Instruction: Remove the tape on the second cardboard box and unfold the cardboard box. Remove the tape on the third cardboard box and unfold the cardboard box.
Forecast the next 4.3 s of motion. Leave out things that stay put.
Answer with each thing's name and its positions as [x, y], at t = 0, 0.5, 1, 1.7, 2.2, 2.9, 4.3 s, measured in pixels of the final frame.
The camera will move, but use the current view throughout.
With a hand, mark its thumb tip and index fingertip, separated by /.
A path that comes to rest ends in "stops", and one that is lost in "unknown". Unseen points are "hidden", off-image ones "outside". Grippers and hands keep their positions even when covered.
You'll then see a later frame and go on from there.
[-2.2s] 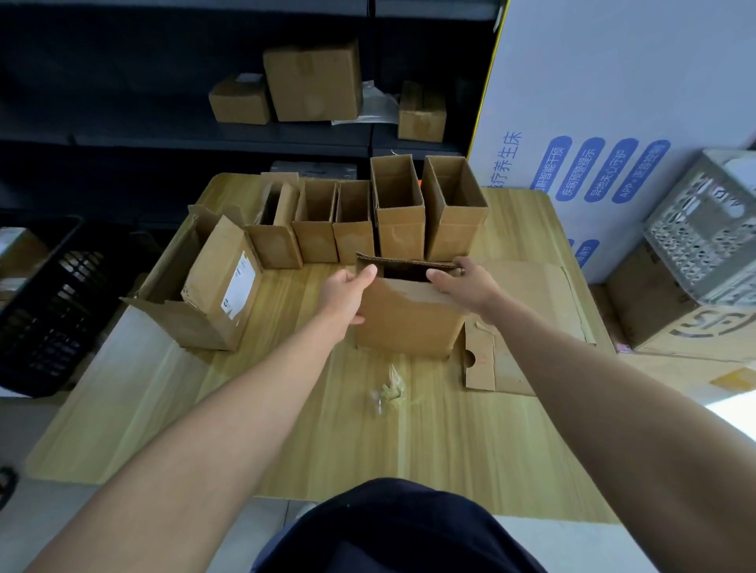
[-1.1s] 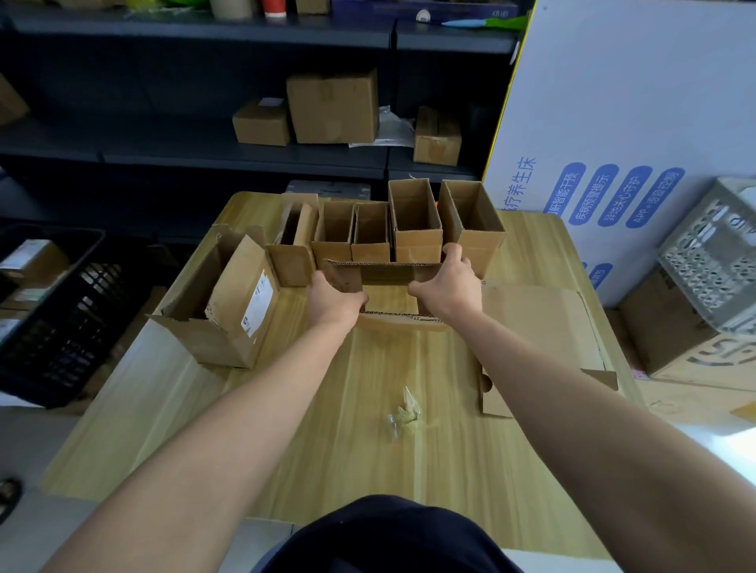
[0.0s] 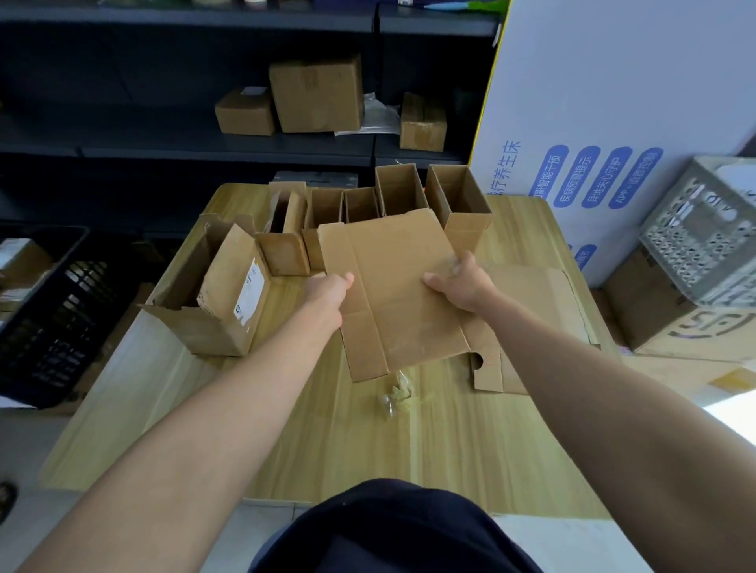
brown cardboard box: [396, 293] [511, 318] [528, 337] [540, 320] [554, 386] [515, 321] [515, 321]
brown cardboard box with torn flap: [458, 207] [458, 207] [458, 207] [458, 207] [458, 207] [458, 207] [618, 193]
left hand: [350, 277]/[342, 278] [466, 329]/[459, 318] [495, 336]/[473, 320] [509, 312]/[486, 292] [508, 370]/[501, 375] [504, 301]/[497, 305] [559, 320]/[563, 302]
right hand: [425, 272]/[454, 261] [554, 297]/[570, 298] [566, 340]/[583, 325] [581, 312]/[586, 296] [572, 343]/[599, 343] [576, 293]/[586, 277] [649, 182]/[640, 182]

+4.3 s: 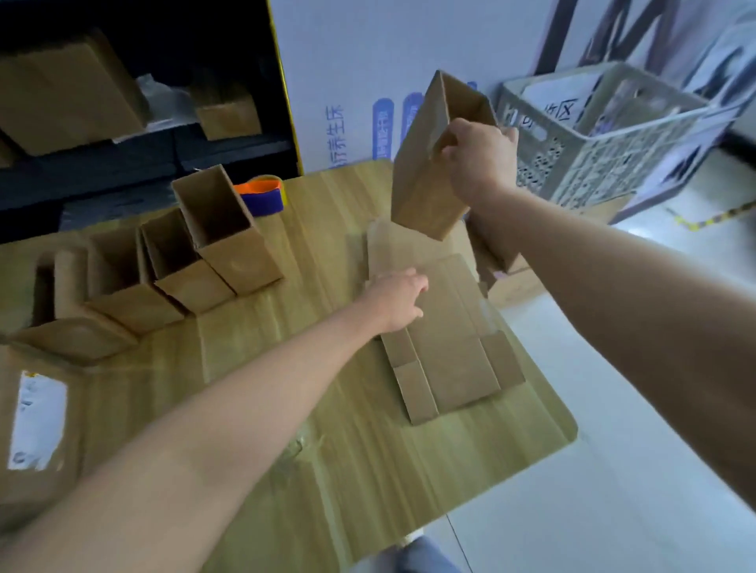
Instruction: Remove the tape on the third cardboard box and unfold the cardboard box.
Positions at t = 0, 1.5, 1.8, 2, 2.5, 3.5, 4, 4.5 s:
brown cardboard box with torn flap: [437, 156] [359, 243] [290, 280] [250, 327] [225, 336] [210, 357] [205, 362] [203, 364]
strip of clear packing tape: hidden hidden hidden hidden hidden hidden [134, 365] [122, 375]
left hand: [424, 309]/[423, 286] [330, 267]/[299, 217] [248, 335]/[200, 251] [180, 352]/[147, 306] [96, 349]/[99, 359] [117, 362]/[119, 347] [103, 370]/[102, 369] [96, 393]/[103, 400]
right hand: [457, 143]/[450, 143] [374, 177]/[370, 188] [275, 217]/[278, 222] [215, 242]/[240, 247] [212, 296]/[232, 297] [151, 358]/[169, 293] [179, 386]/[142, 311] [179, 386]/[144, 314]

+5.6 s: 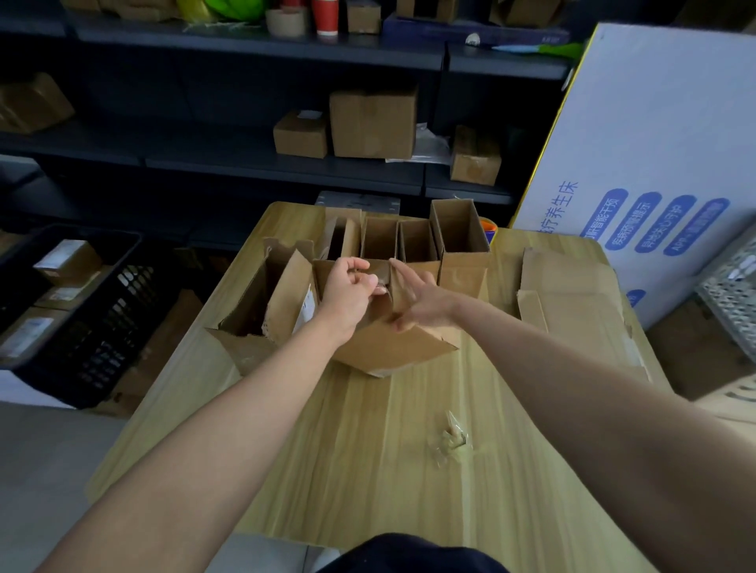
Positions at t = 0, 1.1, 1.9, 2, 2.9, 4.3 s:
brown cardboard box with torn flap: [387, 328] [405, 338] [400, 335] [401, 336] [400, 335] [456, 319]
strip of clear packing tape: [380, 284] [411, 302] [357, 306] [357, 307] [342, 306] [407, 295]
left hand: [373, 276]/[370, 262] [428, 308]/[402, 302] [331, 314]/[344, 305] [338, 314]/[351, 308] [338, 313]/[329, 301] [402, 289]/[407, 286]
right hand: [386, 329]/[390, 257] [414, 340]/[419, 288] [413, 340]/[417, 291] [414, 339]/[418, 292] [410, 341]/[411, 288] [449, 344]/[459, 273]

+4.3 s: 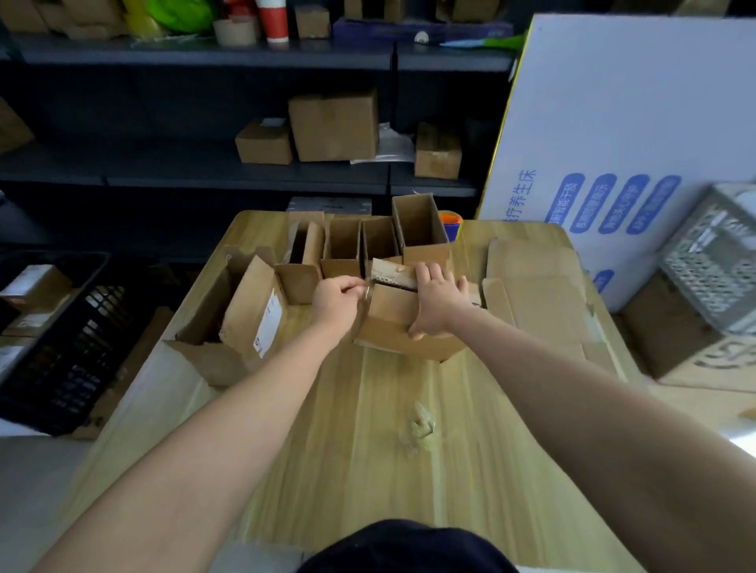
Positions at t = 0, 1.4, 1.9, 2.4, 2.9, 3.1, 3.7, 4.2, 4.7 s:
brown cardboard box with torn flap: [413, 311] [521, 318] [481, 327] [435, 331] [412, 331] [416, 331] [411, 306] [373, 307] [363, 295]
strip of clear packing tape: [364, 291] [433, 442] [428, 423] [419, 413] stops
left hand: [357, 285]/[363, 282] [431, 428]/[436, 436] [421, 422]/[430, 400] [368, 341]/[372, 341] [367, 323]/[364, 309] [376, 298]/[369, 311] [374, 309]/[366, 268] [354, 310]/[313, 284] [319, 293]/[315, 298]
right hand: [408, 336]/[414, 265] [525, 350]/[550, 278] [485, 358]/[501, 285] [434, 358]/[445, 291] [432, 292]/[457, 281] [431, 291]/[462, 281] [435, 304]/[467, 263] [427, 282]/[423, 284] [426, 278]/[418, 271]

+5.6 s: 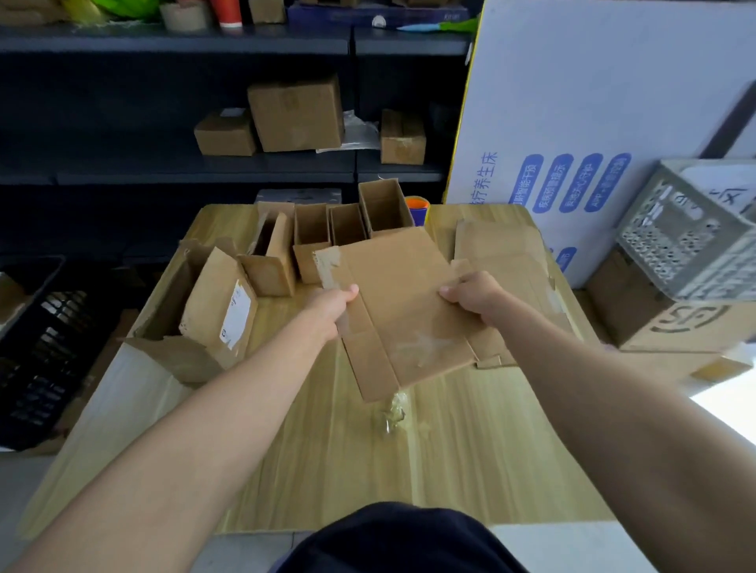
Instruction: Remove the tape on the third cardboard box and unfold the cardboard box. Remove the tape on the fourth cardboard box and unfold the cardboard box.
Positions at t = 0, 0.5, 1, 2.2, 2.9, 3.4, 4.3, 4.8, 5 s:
brown cardboard box with torn flap: [402, 310] [524, 315] [514, 322] [537, 398] [536, 392] [529, 401] stops
narrow brown cardboard box: [385, 207] [385, 207] [385, 207] [385, 207] [385, 207] [385, 207] [408, 231] [426, 269] [411, 282]
left hand: [361, 289]/[349, 292] [486, 324]/[471, 319] [483, 316]/[462, 314] [502, 380]/[482, 381] [494, 375]/[480, 365] [458, 316]/[452, 312] [364, 247]/[367, 232] [387, 254]/[386, 239] [371, 253]/[365, 215]
right hand: [436, 287]/[453, 289] [566, 303]/[567, 306] [547, 311]/[556, 312] [577, 379]/[582, 379] [577, 391]/[585, 378] [505, 308]/[502, 293] [428, 198]/[422, 194] [462, 218]/[456, 223] [445, 235]/[442, 234]

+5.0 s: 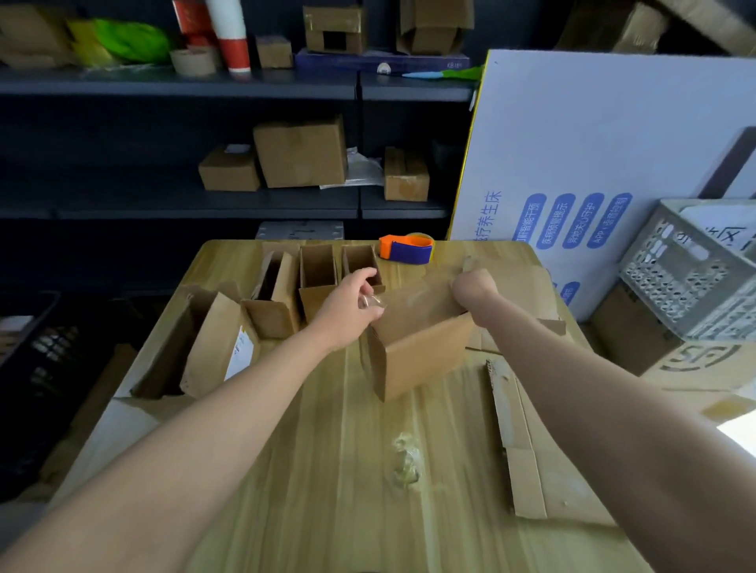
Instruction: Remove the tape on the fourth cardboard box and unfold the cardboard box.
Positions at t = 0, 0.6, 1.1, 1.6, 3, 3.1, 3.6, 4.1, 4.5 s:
narrow brown cardboard box: [422, 331] [388, 352] [390, 354] [389, 354] [354, 347] [350, 348] [342, 350] [336, 348] [330, 364]
left hand: [383, 306]/[376, 266] [342, 358]/[346, 334] [357, 346]/[346, 328] [359, 344]/[350, 346] [308, 331]/[317, 367] [300, 338]/[317, 381] [286, 379]/[293, 382] [287, 340]/[295, 341] [281, 358]/[284, 354]
right hand: [457, 284]/[454, 282] [393, 332]/[396, 295] [382, 351]/[379, 306] [382, 352]/[380, 305] [373, 301]/[389, 284] [357, 312]/[372, 288] [339, 325]/[355, 286] [331, 326]/[343, 284] [313, 362]/[320, 302]

